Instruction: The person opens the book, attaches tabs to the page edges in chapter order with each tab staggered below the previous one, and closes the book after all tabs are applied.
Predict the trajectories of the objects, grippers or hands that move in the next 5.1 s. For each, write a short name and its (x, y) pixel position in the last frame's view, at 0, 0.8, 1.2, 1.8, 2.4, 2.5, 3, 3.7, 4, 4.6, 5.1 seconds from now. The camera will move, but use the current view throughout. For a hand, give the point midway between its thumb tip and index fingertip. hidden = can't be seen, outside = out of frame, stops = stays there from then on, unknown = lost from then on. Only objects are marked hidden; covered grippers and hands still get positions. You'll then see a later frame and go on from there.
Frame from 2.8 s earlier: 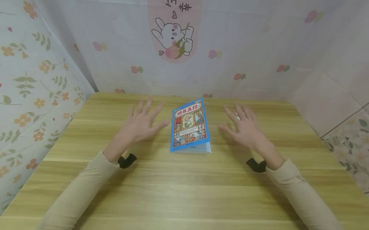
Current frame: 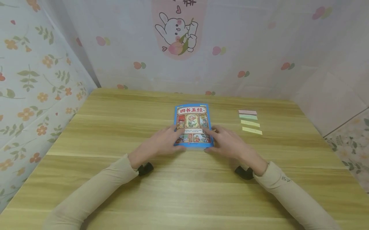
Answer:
left hand: (188, 140) (185, 141) (185, 141) (187, 139) (192, 131) (192, 131) (196, 124) (195, 107) (195, 105) (189, 108) (178, 108)
right hand: (206, 139) (207, 137) (206, 135) (206, 127) (206, 121) (206, 120) (201, 120) (193, 118) (190, 119) (187, 121) (183, 124)

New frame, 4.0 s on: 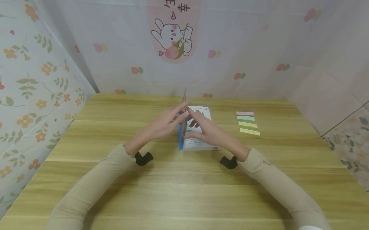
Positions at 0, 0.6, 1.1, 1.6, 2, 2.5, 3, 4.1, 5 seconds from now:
blue illustrated book: (192, 125) (191, 125) (187, 124) (183, 124) (181, 125) (181, 126) (180, 127) (183, 124) (182, 124)
left hand: (191, 107) (186, 111) (175, 111) (164, 113) (158, 117) (155, 121) (159, 129) (169, 130) (169, 130)
right hand: (186, 121) (184, 123) (181, 127) (179, 131) (178, 132) (178, 133) (178, 137) (182, 132) (181, 117)

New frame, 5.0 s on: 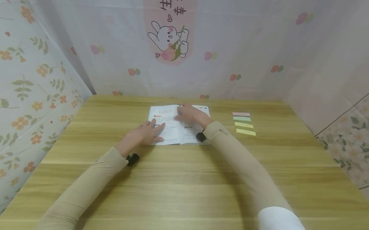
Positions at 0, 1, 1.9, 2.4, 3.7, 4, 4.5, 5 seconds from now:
right hand: (179, 118) (178, 117) (181, 128) (181, 135) (179, 136) (181, 132) (187, 126) (198, 117)

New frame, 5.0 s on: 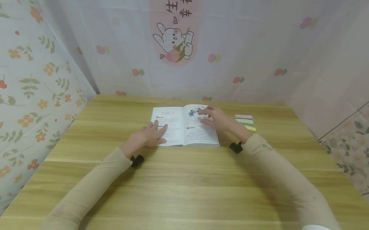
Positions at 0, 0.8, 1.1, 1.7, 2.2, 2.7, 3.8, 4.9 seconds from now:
pink sticky tab pad: (244, 117) hidden hidden (243, 117) (244, 116) (245, 115) (226, 112) (195, 123)
right hand: (201, 118) (231, 110) (237, 112) (247, 115) (249, 116) (251, 117) (234, 115) (204, 124)

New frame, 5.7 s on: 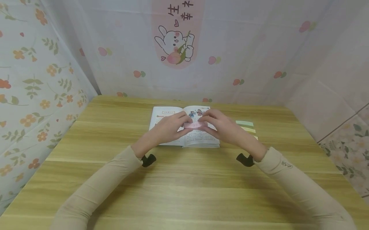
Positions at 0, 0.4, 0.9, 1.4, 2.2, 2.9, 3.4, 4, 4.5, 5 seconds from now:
pink sticky tab pad: (194, 125) (193, 125) (192, 123) (181, 118) (162, 111) (141, 108) (134, 111) (131, 116) stops
left hand: (193, 128) (191, 127) (190, 125) (181, 119) (157, 111) (137, 109) (129, 112) (125, 115) stops
right hand: (202, 127) (201, 126) (201, 122) (205, 122) (211, 122) (210, 124) (210, 125) (210, 124) (210, 124) (212, 120)

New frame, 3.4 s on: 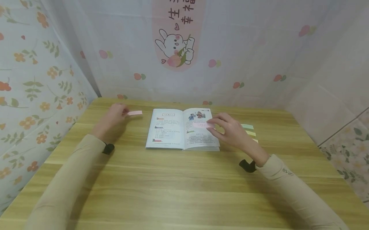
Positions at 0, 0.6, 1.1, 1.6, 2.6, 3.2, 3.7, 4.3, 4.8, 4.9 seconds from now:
pink sticky tab pad: (134, 113) (131, 118) stops
single pink sticky tab: (202, 125) (201, 124) (201, 124) (203, 121) (212, 113) (212, 111) (212, 110) (214, 112) stops
left hand: (129, 114) (125, 118) (125, 119) (128, 118) (165, 110) (181, 110) (189, 114) (195, 120) (199, 122) (200, 122)
right hand: (211, 128) (211, 127) (211, 126) (212, 123) (221, 113) (221, 111) (221, 110) (222, 111) stops

